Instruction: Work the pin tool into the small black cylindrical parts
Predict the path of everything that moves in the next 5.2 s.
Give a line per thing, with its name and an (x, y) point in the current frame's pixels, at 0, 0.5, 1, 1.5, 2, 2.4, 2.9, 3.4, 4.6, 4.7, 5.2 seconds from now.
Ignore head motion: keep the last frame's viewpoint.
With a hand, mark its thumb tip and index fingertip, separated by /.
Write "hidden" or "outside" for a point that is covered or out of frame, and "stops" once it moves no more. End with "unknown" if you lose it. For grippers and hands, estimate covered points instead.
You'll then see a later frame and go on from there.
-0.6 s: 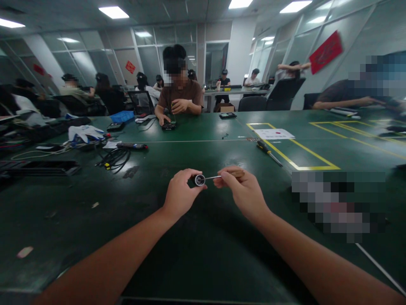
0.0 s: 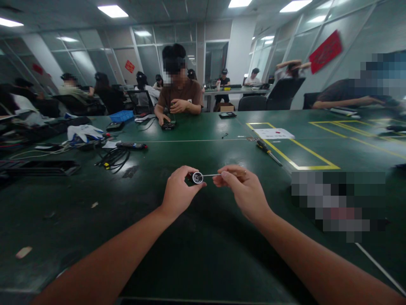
left hand: (202, 183)/(199, 174) (203, 183)/(198, 175) (202, 184)/(198, 176) (201, 183)/(197, 175) (202, 183)/(197, 175) (203, 184)/(198, 175) (207, 189)/(202, 176) (207, 189)/(205, 178) (201, 181)/(204, 169) stops
right hand: (220, 171)/(218, 172) (217, 179)/(215, 180) (219, 171)/(217, 173) (219, 172)/(218, 174) (216, 181)/(213, 181) (216, 180)/(213, 180) (217, 180)/(214, 182) (215, 180)/(213, 181) (221, 169)/(222, 171) (217, 174)/(219, 174) (220, 169)/(220, 170)

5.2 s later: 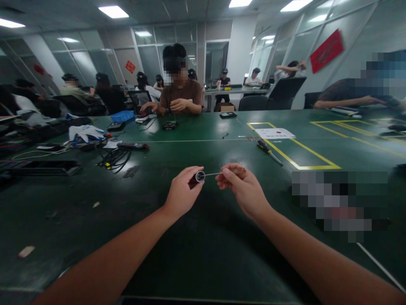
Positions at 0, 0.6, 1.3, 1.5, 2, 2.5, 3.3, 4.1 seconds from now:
right hand: (221, 169)/(221, 170) (220, 171)/(220, 172) (218, 174)/(218, 174) (217, 175)/(217, 175) (218, 173)/(218, 173) (215, 177)/(214, 177) (220, 170)/(219, 171) (217, 173)/(216, 173)

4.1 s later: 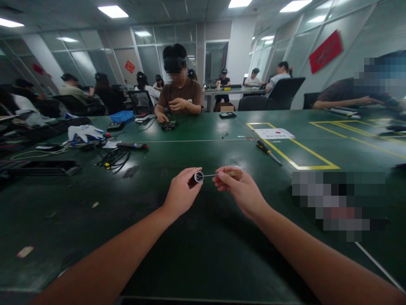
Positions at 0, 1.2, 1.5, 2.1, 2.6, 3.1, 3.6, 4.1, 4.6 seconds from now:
pin tool with amber handle: (221, 175) (221, 177) (215, 187) (205, 196) (206, 196) (209, 192) (206, 198) (206, 197) (213, 188)
right hand: (217, 174)/(215, 173) (218, 174)/(216, 175) (208, 192)/(203, 192) (203, 211)/(191, 193) (203, 214)/(192, 200) (208, 200)/(197, 192) (202, 215)/(194, 205) (203, 214)/(195, 206) (212, 194)/(202, 191)

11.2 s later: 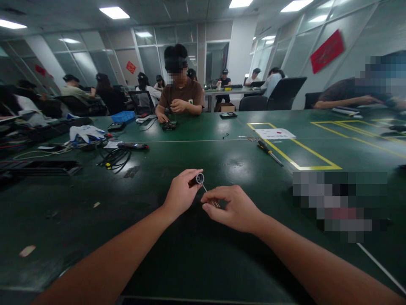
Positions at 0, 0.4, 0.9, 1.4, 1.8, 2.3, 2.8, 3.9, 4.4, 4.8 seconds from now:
pin tool with amber handle: (211, 197) (212, 194) (213, 195) (218, 189) (214, 193) (219, 185) (220, 183) stops
right hand: (205, 207)/(203, 208) (206, 204)/(205, 207) (204, 206)/(203, 207) (210, 189)/(204, 187) (208, 197)/(201, 194) (214, 186)/(209, 181) (215, 185)/(211, 181) stops

